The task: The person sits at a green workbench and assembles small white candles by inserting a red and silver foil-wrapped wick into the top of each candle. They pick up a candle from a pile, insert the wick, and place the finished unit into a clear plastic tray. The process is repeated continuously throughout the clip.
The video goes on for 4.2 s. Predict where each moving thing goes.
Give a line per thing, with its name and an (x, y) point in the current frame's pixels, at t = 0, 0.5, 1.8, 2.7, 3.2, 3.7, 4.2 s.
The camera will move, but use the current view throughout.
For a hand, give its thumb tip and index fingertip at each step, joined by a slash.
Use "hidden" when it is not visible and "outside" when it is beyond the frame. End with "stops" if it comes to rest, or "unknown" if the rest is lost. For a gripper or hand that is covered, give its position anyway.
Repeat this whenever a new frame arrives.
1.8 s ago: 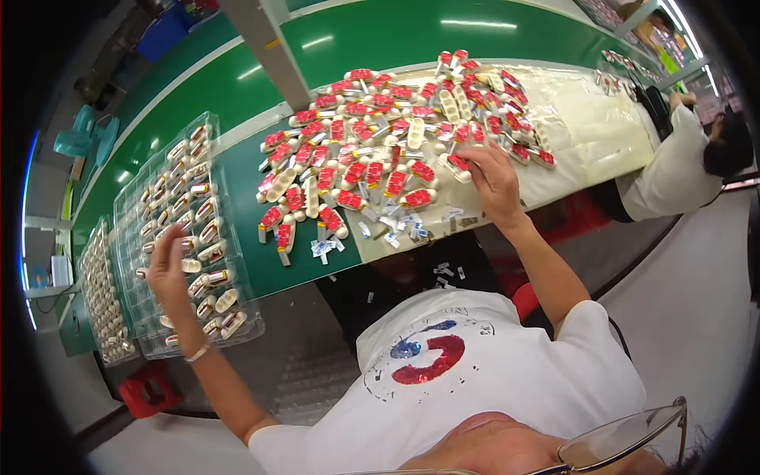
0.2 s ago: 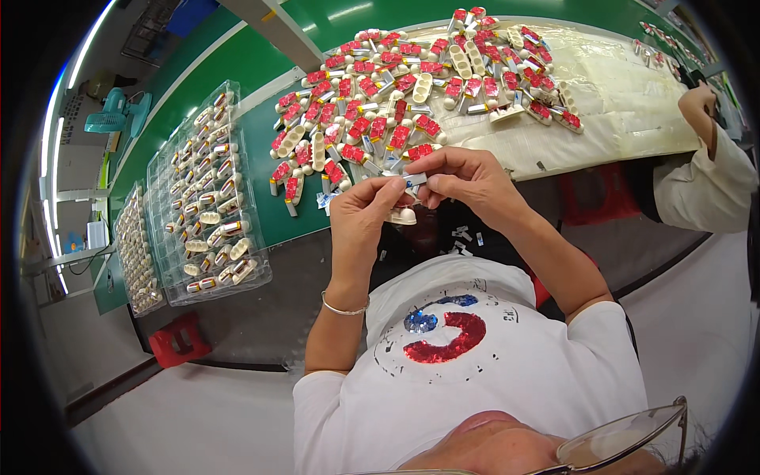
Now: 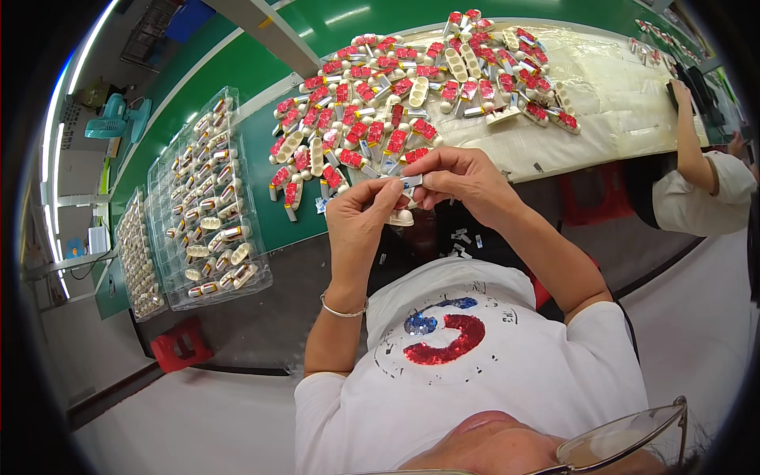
white candle with red and silver foil: (400, 210) (387, 214) (396, 193) (383, 199) (387, 199) (398, 188) (392, 183)
left hand: (394, 183)/(400, 182) (390, 184)/(397, 191) (404, 207)/(391, 174) (391, 210)/(382, 182) (389, 196)/(381, 176) (393, 202)/(388, 177) (369, 185)/(375, 173)
right hand: (427, 179)/(408, 172) (423, 192)/(420, 184) (421, 182)/(413, 166) (410, 200)/(392, 182) (408, 204)/(391, 175) (416, 195)/(405, 168) (411, 177)/(397, 169)

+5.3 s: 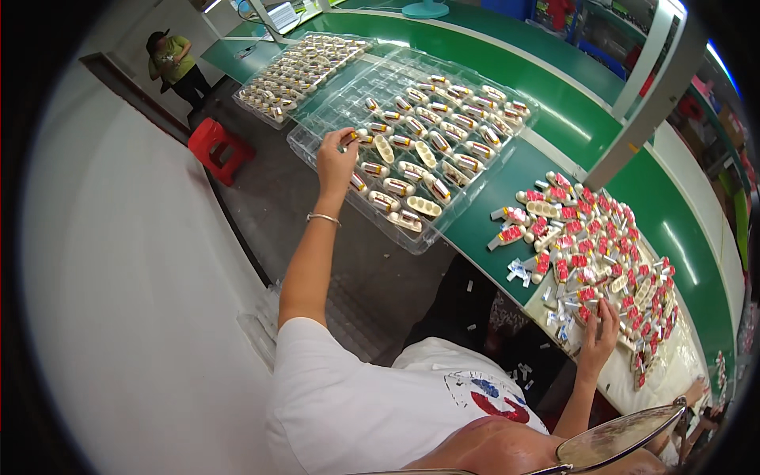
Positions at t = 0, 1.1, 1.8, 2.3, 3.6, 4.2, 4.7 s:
white candle with red and silver foil: hidden hidden (607, 309) (592, 301) (547, 324) (549, 327) (555, 324)
left hand: (356, 141)/(352, 131) (530, 281)/(543, 270) (602, 316)/(602, 304) (583, 318)/(592, 288) (556, 306)/(556, 309) (563, 310)/(561, 311) (570, 307)/(566, 310)
right hand: (594, 317)/(604, 301) (599, 318)/(604, 299) (610, 320)/(620, 306) (596, 315)/(605, 299) (574, 322)/(569, 308) (575, 322)/(569, 308) (581, 325)/(575, 311)

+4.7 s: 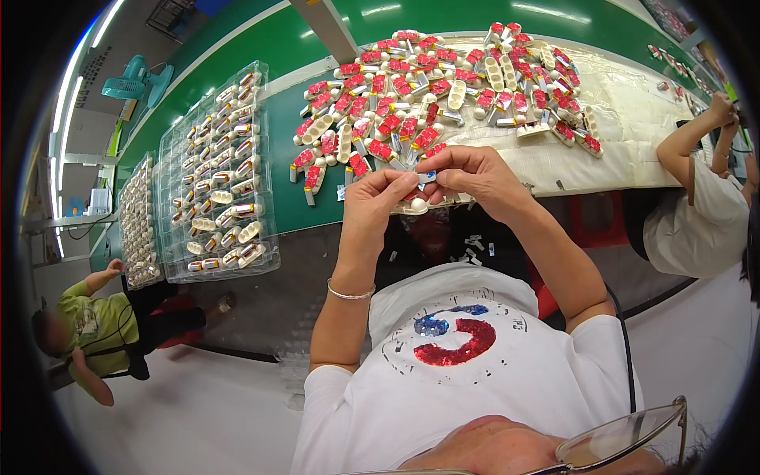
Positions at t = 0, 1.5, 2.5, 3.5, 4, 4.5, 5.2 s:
white candle with red and silver foil: (414, 202) (441, 203) (405, 191) (423, 175) (410, 177) (393, 181) (201, 220)
left hand: (410, 174)/(414, 178) (417, 186)/(428, 174) (414, 196)/(408, 168) (400, 188)/(394, 171) (394, 184)/(388, 166) (381, 185)/(386, 165) (224, 214)/(216, 207)
right hand: (440, 176)/(421, 171) (456, 172)/(446, 155) (436, 193)/(422, 170) (423, 191)/(415, 165) (425, 176)/(410, 162) (425, 175)/(409, 166) (415, 169)/(404, 155)

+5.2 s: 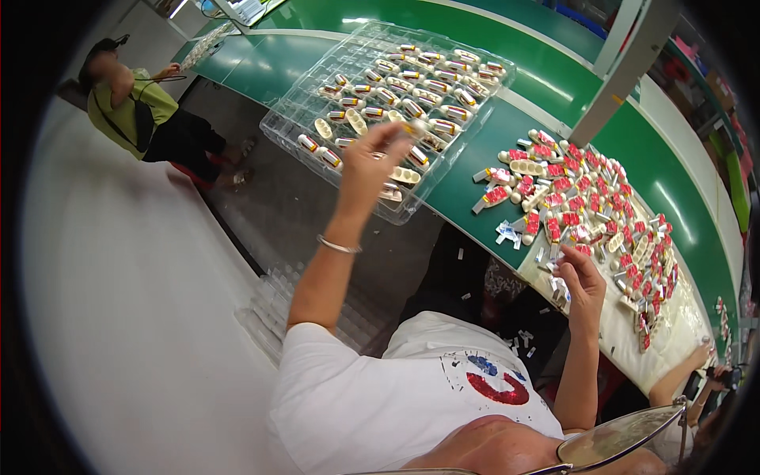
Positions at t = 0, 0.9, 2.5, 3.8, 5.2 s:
white candle with red and silver foil: (410, 128) (328, 90) (435, 136) stops
white candle with red and silver foil: (579, 251) (579, 251) (536, 300) stops
left hand: (408, 141)/(404, 127) (318, 94)/(320, 80) (559, 283)/(561, 280) (563, 274)/(562, 276) (563, 274)/(565, 278)
right hand: (565, 265)/(564, 248) (589, 282)/(597, 269) (574, 293)/(571, 278) (580, 296)/(573, 276) (572, 307)/(580, 293)

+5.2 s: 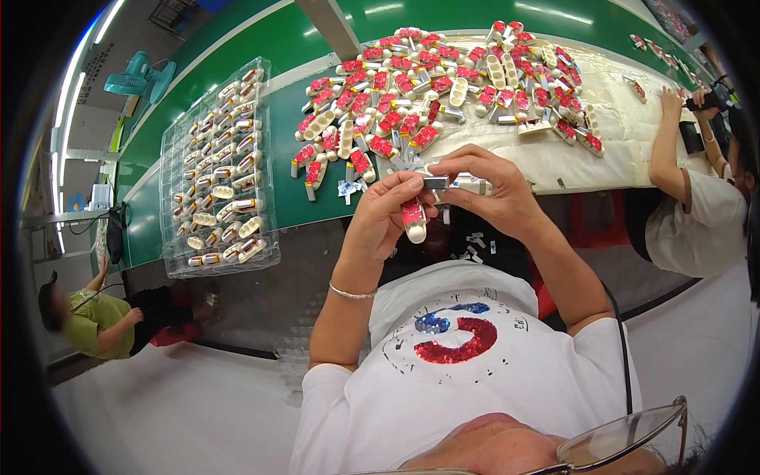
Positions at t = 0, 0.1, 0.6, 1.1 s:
white candle with red and silver foil: (413, 217) (412, 217) (412, 184) (403, 186)
left hand: (411, 179)/(421, 179) (411, 178)/(424, 175) (421, 196)/(411, 164) (402, 198)/(402, 168)
right hand: (447, 199)/(439, 180) (440, 192)/(434, 169) (438, 183)/(428, 157) (430, 194)/(415, 171)

